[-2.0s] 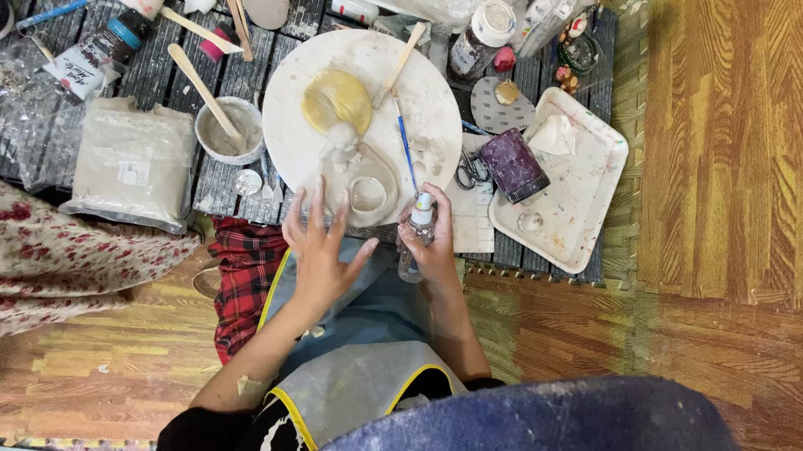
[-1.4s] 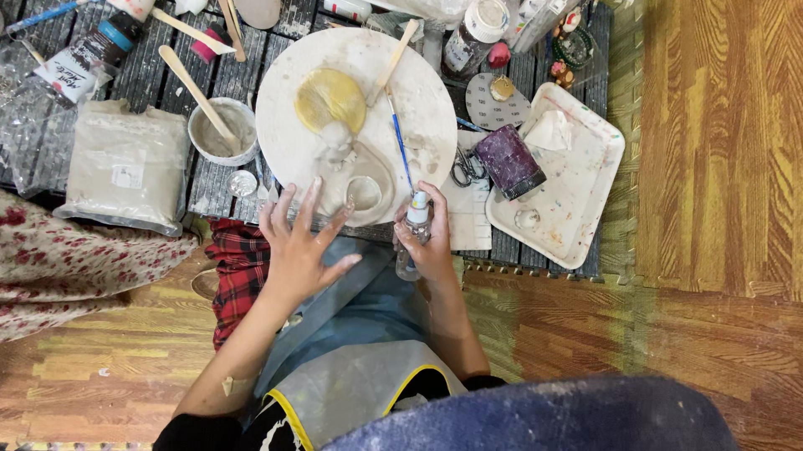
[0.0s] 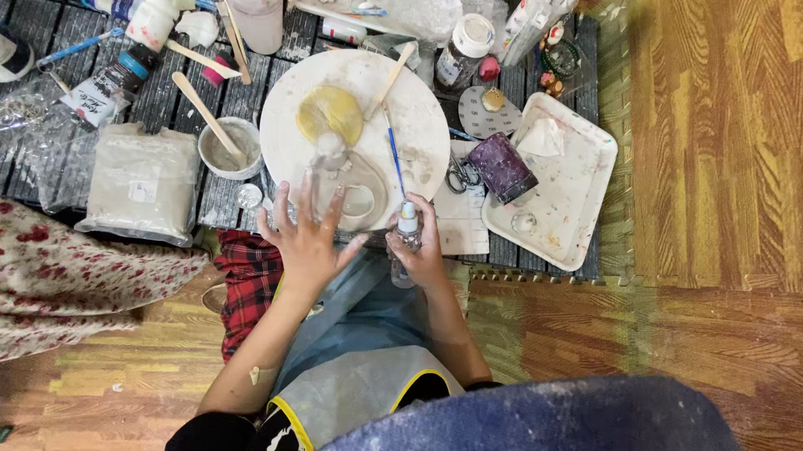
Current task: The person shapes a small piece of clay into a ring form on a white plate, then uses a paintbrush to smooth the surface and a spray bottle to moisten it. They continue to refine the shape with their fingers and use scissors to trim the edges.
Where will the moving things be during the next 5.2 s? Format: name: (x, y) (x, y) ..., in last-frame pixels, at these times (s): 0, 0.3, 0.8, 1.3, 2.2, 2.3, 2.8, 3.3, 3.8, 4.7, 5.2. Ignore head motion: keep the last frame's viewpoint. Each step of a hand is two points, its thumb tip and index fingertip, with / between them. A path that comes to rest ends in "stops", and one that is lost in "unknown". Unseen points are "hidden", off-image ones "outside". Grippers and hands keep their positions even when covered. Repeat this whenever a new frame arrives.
small clear spray bottle: (405, 243) (405, 248) (469, 122) (411, 73) stops
clay piece with ring and figurine: (348, 188) (348, 188) (348, 188) (348, 188) (348, 188) (348, 188) (367, 193) (364, 192) (357, 187) (348, 181) (347, 183)
left hand: (367, 232)/(339, 188) (380, 239)/(362, 200) (337, 226)/(324, 195) (336, 225)/(321, 189) (351, 234)/(339, 201) (356, 240)/(344, 208) (368, 255)/(358, 217) (363, 252)/(351, 217) (375, 242)/(358, 197) (382, 236)/(355, 185) (380, 239)/(353, 183)
right hand: (388, 236)/(407, 196) (384, 235)/(403, 195) (460, 122)/(517, 77) (429, 120)/(491, 97) (381, 234)/(391, 203) (381, 239)/(387, 209) (378, 197)/(365, 162) (380, 190)/(369, 156) (373, 190)/(374, 158) (386, 193)/(378, 167) (385, 202)/(376, 171)

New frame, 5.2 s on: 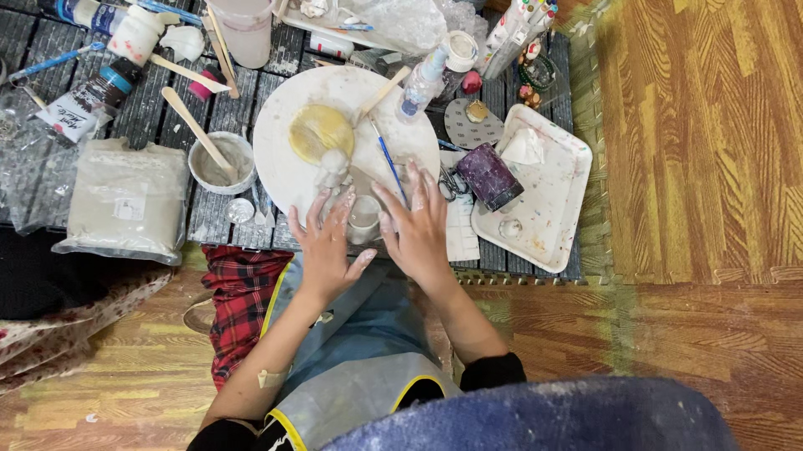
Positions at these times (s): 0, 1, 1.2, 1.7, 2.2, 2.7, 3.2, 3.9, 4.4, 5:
clay piece with ring and figurine: (354, 198) (342, 200) (336, 204) (303, 207) stops
small silver tealight cup: (241, 209) (241, 209) (241, 209) (241, 209) (241, 209) (241, 209) (241, 209) (319, 213) (328, 212) (327, 211)
left hand: (379, 251)/(351, 196) (357, 245)/(339, 205) (340, 238)/(329, 201) (354, 250)/(309, 212) (336, 259)/(311, 222) (341, 248)/(325, 206) (249, 234)/(210, 211) (319, 237)/(307, 218) (340, 234)/(327, 217) (334, 232)/(328, 219)
right hand: (383, 214)/(375, 184) (381, 223)/(369, 216) (393, 211)/(374, 210) (360, 223)/(346, 200) (362, 251)/(357, 223) (355, 266)/(353, 237) (397, 224)/(401, 198) (390, 239)/(388, 217) stops

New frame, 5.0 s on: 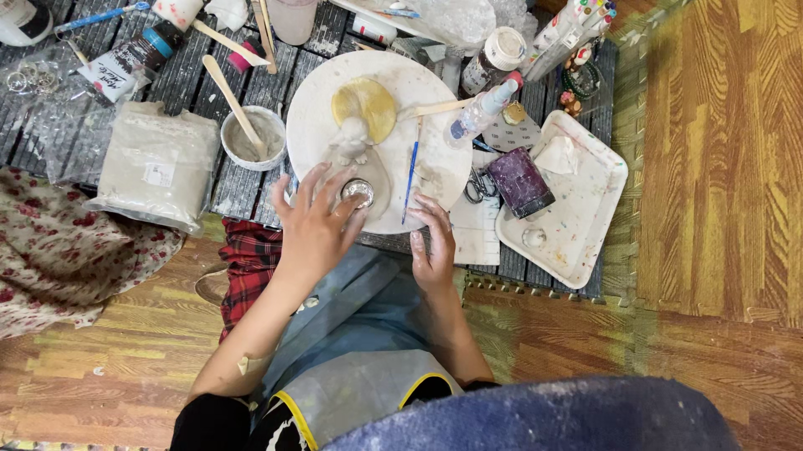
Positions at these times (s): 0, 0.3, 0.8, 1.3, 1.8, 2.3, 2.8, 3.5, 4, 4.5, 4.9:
clay piece with ring and figurine: (354, 179) (354, 179) (354, 179) (354, 179) (354, 179) (354, 179) (354, 179) (393, 186) (388, 184) (381, 179) (379, 180)
small silver tealight cup: (356, 194) (356, 195) (373, 200) (391, 201) (391, 203) (410, 196) (430, 189) (427, 190) (425, 191) (415, 197) (439, 195)
left hand: (360, 216)/(356, 203) (369, 222)/(354, 201) (352, 234)/(341, 196) (365, 248)/(354, 212) (366, 248)/(355, 213) (364, 247)/(353, 210) (368, 239)/(358, 204) (391, 239)/(367, 186) (382, 237)/(332, 173) (378, 215)/(329, 161) (384, 217)/(332, 159)
right hand: (413, 230)/(411, 212) (412, 230)/(410, 212) (411, 210)/(415, 192) (394, 200)/(396, 187) (387, 196)/(387, 186) (415, 186)/(420, 181) (436, 180)/(441, 175) (393, 210)/(391, 180) (375, 252)/(365, 233) (403, 219)/(422, 186) (424, 212)/(442, 184)

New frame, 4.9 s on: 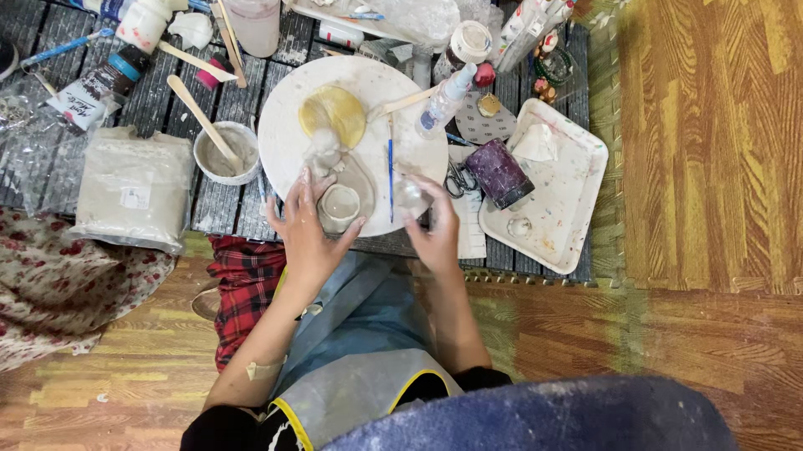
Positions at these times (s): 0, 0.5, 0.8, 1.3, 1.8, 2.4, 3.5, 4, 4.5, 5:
round white turntable plate: (353, 145) (358, 151) (356, 150) (365, 157) (365, 157) (365, 153) (360, 153) (356, 148) stops
clay piece with ring and figurine: (335, 187) (340, 190) (341, 195) (307, 157) stops
small silver tealight cup: (408, 194) (438, 197) (441, 179) (384, 182) stops
black-handled metal scissors: (459, 178) (459, 178) (459, 178) (459, 178) (459, 178) (459, 178) (465, 191) (461, 204) (475, 217) (493, 252)
left hand: (363, 221)/(303, 169) (362, 211)/(308, 164) (364, 217)/(306, 166) (288, 238)/(243, 209) (264, 225)/(240, 198) (248, 222)/(231, 203) (311, 242)/(298, 217) (332, 263)/(330, 233) (314, 223)/(268, 187) (358, 232)/(285, 183)
right hand: (403, 212)/(417, 182) (427, 204)/(435, 186) (433, 186)/(439, 160) (452, 193)/(463, 169) (441, 206)/(452, 191) (469, 208)/(480, 193) (459, 194)/(469, 183) (452, 212)/(474, 197) (478, 239)/(485, 216) (485, 269)/(483, 244)

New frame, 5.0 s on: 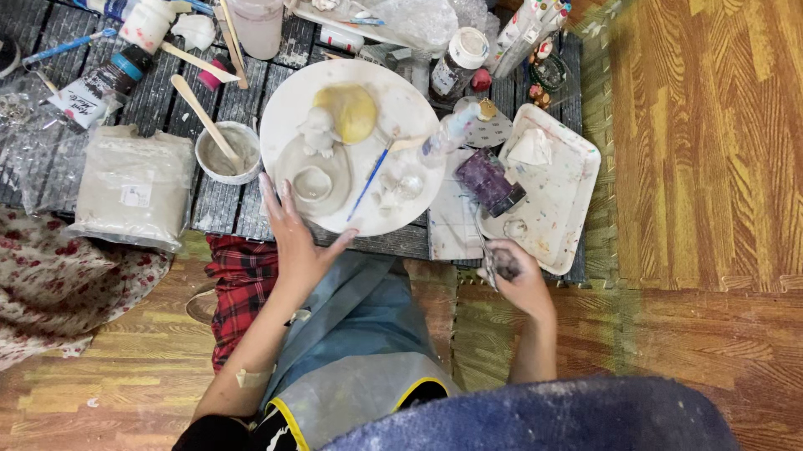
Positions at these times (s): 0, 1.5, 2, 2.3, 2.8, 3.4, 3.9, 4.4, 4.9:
clay piece with ring and figurine: (312, 169) (312, 169) (312, 169) (312, 169) (320, 193) (336, 192) stops
black-handled metal scissors: (488, 254) (384, 200) (384, 202) (399, 194) (408, 206) (409, 205) (401, 203) (401, 201) (406, 189)
left hand: (356, 232)/(284, 182) (360, 243)/(278, 181) (359, 244)/(278, 181) (361, 243)/(280, 184) (358, 240)/(308, 198) (371, 233)/(334, 187) (359, 228)/(320, 176) stops
right hand: (481, 272)/(478, 246) (403, 224)/(387, 191) (406, 224)/(387, 192) (427, 220)/(406, 186) (435, 231)/(415, 199) (441, 227)/(417, 196) (434, 222)/(408, 198) (434, 219)/(409, 194) (438, 207)/(418, 180)

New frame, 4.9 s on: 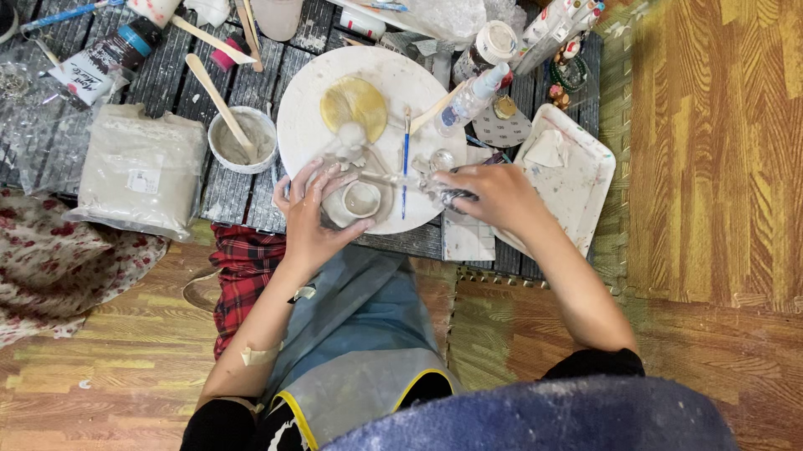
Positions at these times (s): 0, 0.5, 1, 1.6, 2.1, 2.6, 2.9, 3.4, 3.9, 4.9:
clay piece with ring and figurine: (356, 185) (358, 181) (358, 181) (358, 181) (343, 174) stops
black-handled metal scissors: (420, 184) (441, 194) (486, 211) (453, 194) (397, 177) stops
left hand: (372, 226)/(338, 170) (363, 205)/(359, 174) (434, 177)/(427, 160) (383, 223)/(349, 184) (349, 221)/(315, 165) (347, 212)/(327, 168) stops
right hand: (452, 204)/(434, 176) (467, 215)/(447, 189) (506, 235)/(501, 207) (476, 221)/(463, 186) (431, 198)/(407, 165) (432, 191)/(403, 165) (434, 188)/(403, 163) (434, 190)/(408, 166) (436, 187)/(409, 164) (431, 194)/(405, 171)

